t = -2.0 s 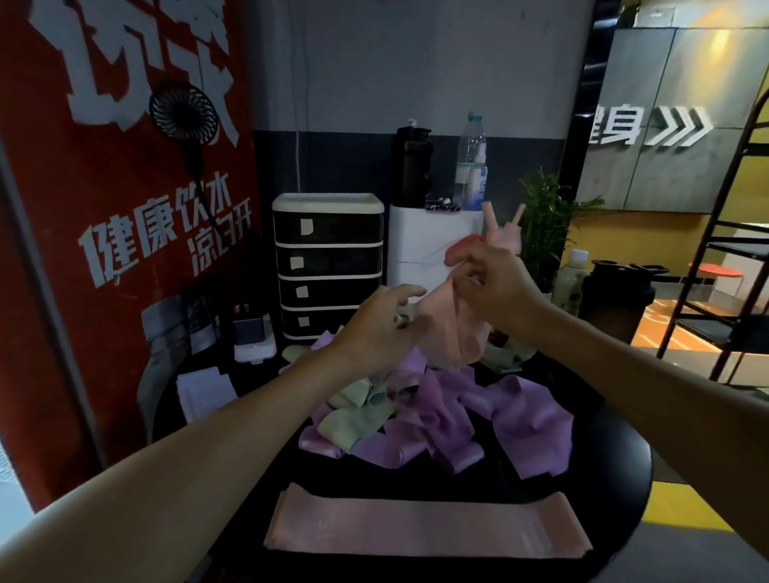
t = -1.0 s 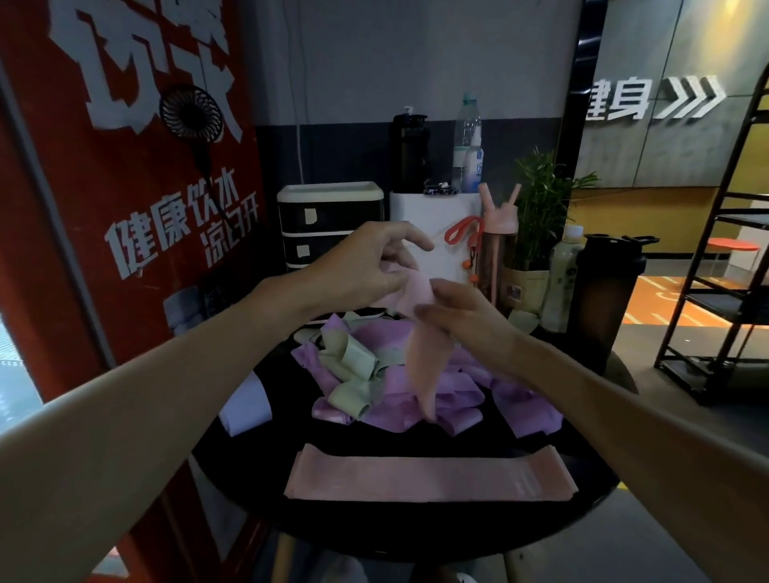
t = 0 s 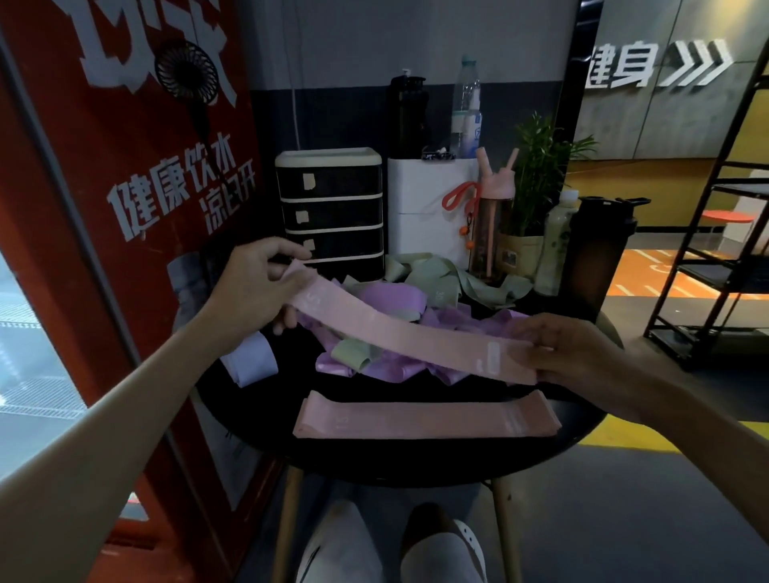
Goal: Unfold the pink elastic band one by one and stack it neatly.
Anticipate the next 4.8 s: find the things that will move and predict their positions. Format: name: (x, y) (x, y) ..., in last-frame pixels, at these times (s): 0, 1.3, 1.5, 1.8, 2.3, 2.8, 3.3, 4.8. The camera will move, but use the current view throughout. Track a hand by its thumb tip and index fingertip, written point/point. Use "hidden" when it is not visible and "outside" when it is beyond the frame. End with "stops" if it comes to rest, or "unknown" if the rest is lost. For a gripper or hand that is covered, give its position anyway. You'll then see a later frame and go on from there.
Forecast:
pink elastic band: (406, 338) (428, 419) (431, 420) (425, 417) stops
bunch of green elastic bands: (352, 351) (352, 351) (352, 351) (352, 351) (351, 318) (363, 317) (408, 293) (363, 314)
left hand: (307, 271)/(306, 262) (353, 401)/(341, 382) (360, 412)/(352, 393) (369, 345)/(356, 325) (372, 360)/(344, 336) (374, 364)/(343, 331) (374, 366)/(339, 325) (375, 362)/(349, 324)
right hand: (516, 356)/(506, 339) (529, 408)/(525, 389) (530, 408)/(524, 387) (458, 338)/(458, 324) (334, 310)/(346, 286) (376, 305)/(371, 301) (420, 276)/(441, 268) (398, 293)/(409, 281)

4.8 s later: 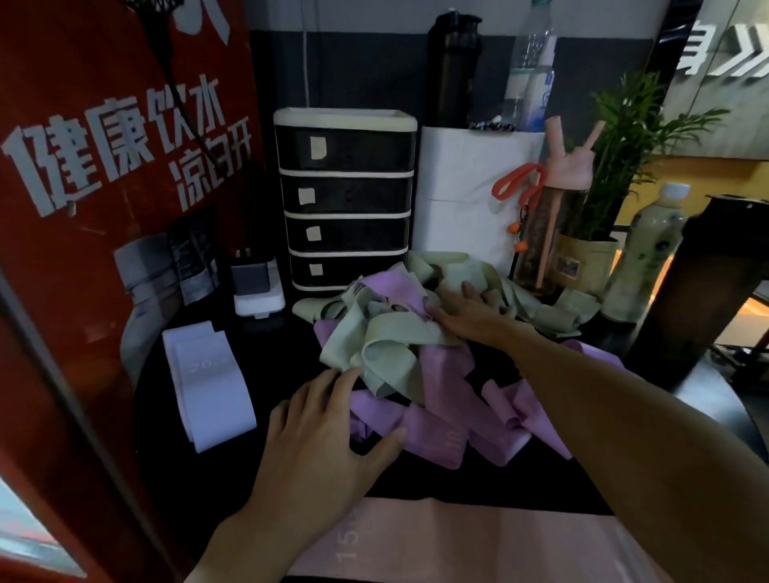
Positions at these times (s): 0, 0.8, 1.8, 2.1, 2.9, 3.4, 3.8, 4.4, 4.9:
stack of pink elastic bands: (481, 546) (481, 546) (481, 546) (485, 547) (500, 578) (505, 524) (504, 532) (494, 563) outside
bunch of green elastic bands: (382, 340) (392, 356) stops
green elastic band: (535, 313) (524, 296) (512, 329) stops
left hand: (403, 434)/(363, 358) (403, 439)/(369, 381) (358, 423)/(350, 402) (354, 502)/(356, 474) (352, 547)/(334, 529) (345, 486)/(366, 478) (351, 494)/(353, 491) (343, 507)/(325, 463) (511, 422)/(505, 328)
right hand: (426, 306)/(438, 288) (556, 293)/(562, 269) (627, 463)/(596, 428) (643, 545)/(608, 494) (659, 560)/(676, 564) (654, 537)/(650, 498) (670, 527)/(670, 519) (668, 543)/(668, 543) (528, 436)/(490, 363)

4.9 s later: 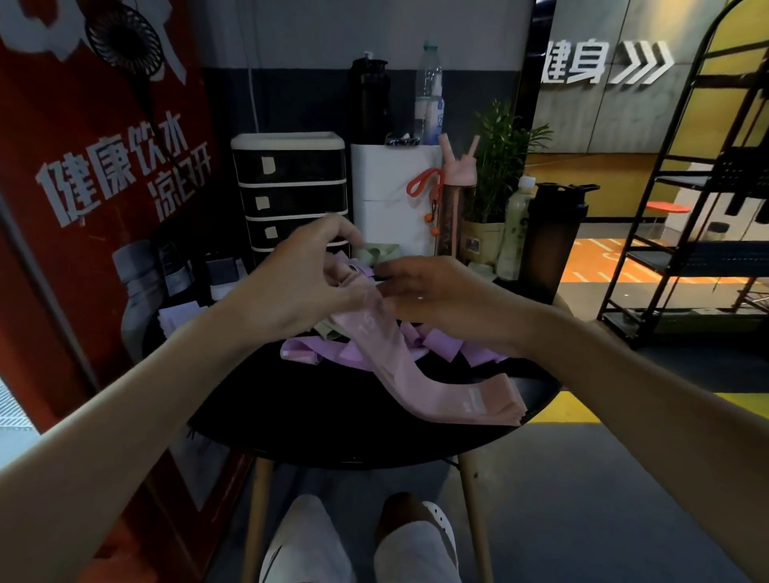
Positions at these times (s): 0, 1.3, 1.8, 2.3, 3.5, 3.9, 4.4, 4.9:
stack of pink elastic bands: (408, 379) (295, 234) (398, 393) (397, 417) (351, 391) (356, 393) (365, 398) (349, 376)
left hand: (373, 296)/(366, 251) (291, 262)/(287, 265) (421, 423)/(411, 418) (323, 384)/(314, 360) (325, 371)/(324, 366) (335, 372)/(323, 361) (338, 373)/(326, 352) (335, 336)/(320, 300)
right hand: (385, 306)/(371, 279) (358, 136)/(347, 146) (449, 315)/(429, 314) (427, 326)/(408, 331) (362, 351)/(367, 351) (391, 396)/(423, 406) (390, 395)/(397, 389) (386, 397)/(400, 381)

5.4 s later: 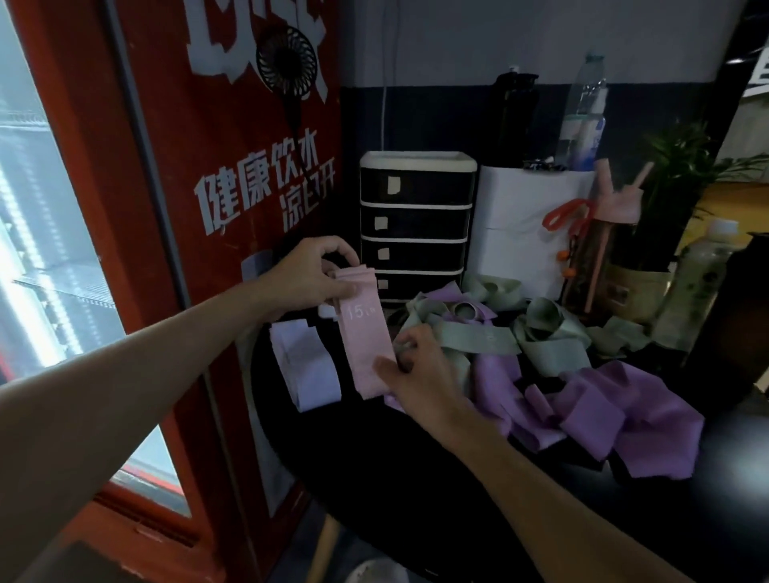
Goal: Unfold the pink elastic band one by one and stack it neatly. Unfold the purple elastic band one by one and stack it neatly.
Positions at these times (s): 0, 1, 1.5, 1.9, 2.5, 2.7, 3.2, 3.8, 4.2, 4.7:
stack of pink elastic bands: (365, 333) (353, 340) (361, 363) (369, 367) stops
purple elastic band: (469, 511) (469, 511) (469, 511) (485, 430) (520, 437) (522, 428) (545, 438) (651, 551) (583, 458) (526, 438)
left hand: (357, 294)/(357, 269) (353, 322)/(358, 316) (357, 351)/(362, 353) (435, 395)/(438, 386) (464, 386)/(457, 403) (464, 356)/(461, 369) (491, 271)/(494, 265) (535, 333)/(526, 317) (486, 286)/(486, 303) (384, 312)/(388, 332)
right hand: (375, 360)/(393, 345) (357, 374)/(355, 354) (423, 385)/(421, 375) (484, 440)/(482, 413) (492, 431)/(488, 419) (492, 421)/(503, 387) (483, 334)/(479, 350) (525, 315)/(526, 354) (530, 350)/(529, 360) (616, 499)/(601, 482)

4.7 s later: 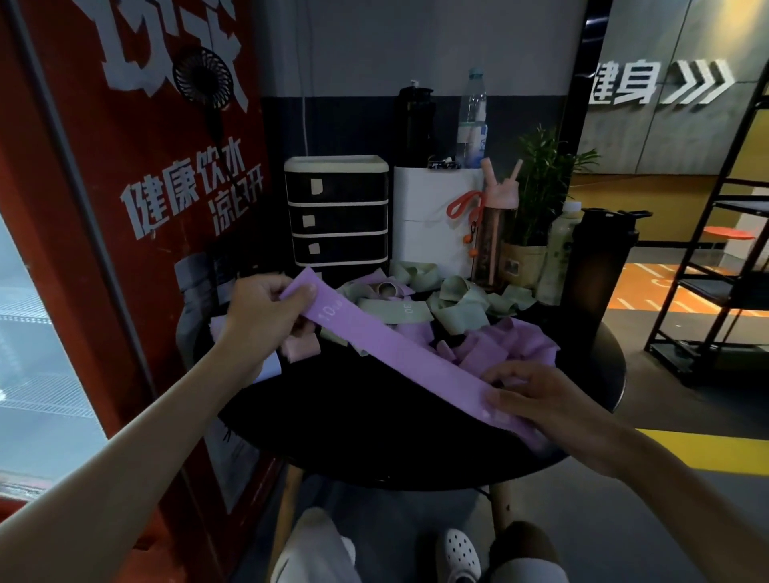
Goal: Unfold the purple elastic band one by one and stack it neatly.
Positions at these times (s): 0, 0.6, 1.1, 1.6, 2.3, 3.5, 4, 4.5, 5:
purple elastic band: (415, 361) (431, 424) (443, 426) (435, 426) stops
purple elastic band: (481, 350) (481, 350) (481, 350) (503, 360) (477, 363) (467, 309) (464, 320) (427, 342) (450, 329)
left hand: (308, 287)/(313, 304) (342, 407)/(337, 394) (428, 371)/(426, 372) (525, 363)/(518, 357) (488, 342)/(492, 349) (447, 254)/(433, 232) (423, 254)/(417, 252) (433, 260)/(427, 253) (440, 289)/(439, 247)
right hand: (479, 395)/(475, 391) (527, 430)/(526, 423) (526, 411)/(532, 422) (522, 416)/(525, 414) (521, 415)/(524, 411) (479, 220)/(482, 245) (501, 246)/(498, 266) (440, 284)/(451, 262) (464, 242)/(474, 274)

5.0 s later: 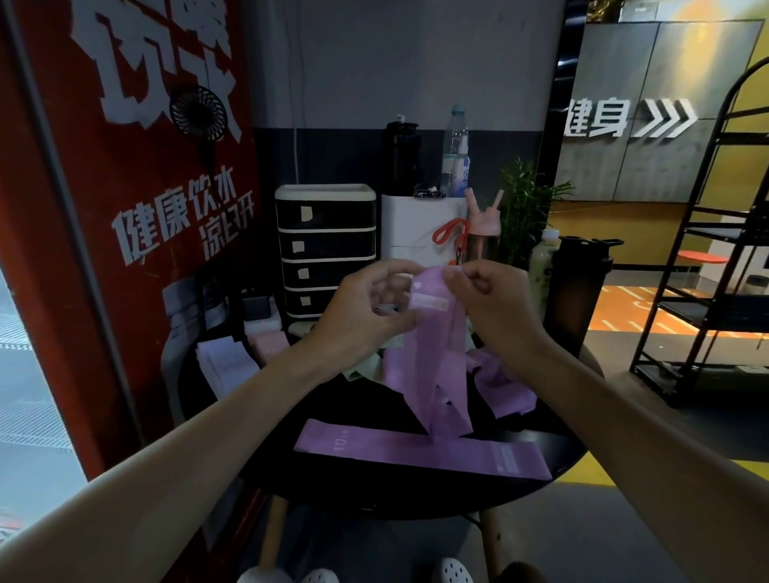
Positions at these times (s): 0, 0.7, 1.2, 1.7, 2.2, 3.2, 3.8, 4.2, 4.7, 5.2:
purple elastic band: (435, 355) (428, 356) (422, 363) (413, 360) (417, 339) (431, 383) (416, 443) (418, 447) (429, 450) (421, 450)
left hand: (424, 315)/(423, 275) (402, 273)/(400, 274) (414, 300)/(414, 299) (403, 272)/(406, 297) (410, 276)/(427, 276) (349, 387)/(360, 375) (327, 417)/(315, 402) (327, 425)/(319, 413) (374, 446)/(368, 446) (410, 401)/(413, 395)
right hand: (447, 270)/(456, 301) (427, 309)/(427, 304) (431, 294)/(424, 298) (428, 287)/(424, 266) (439, 269)/(443, 257) (543, 351)/(537, 331) (525, 441)/(519, 435) (528, 453)/(521, 445) (514, 451)/(511, 448) (442, 405)/(434, 395)

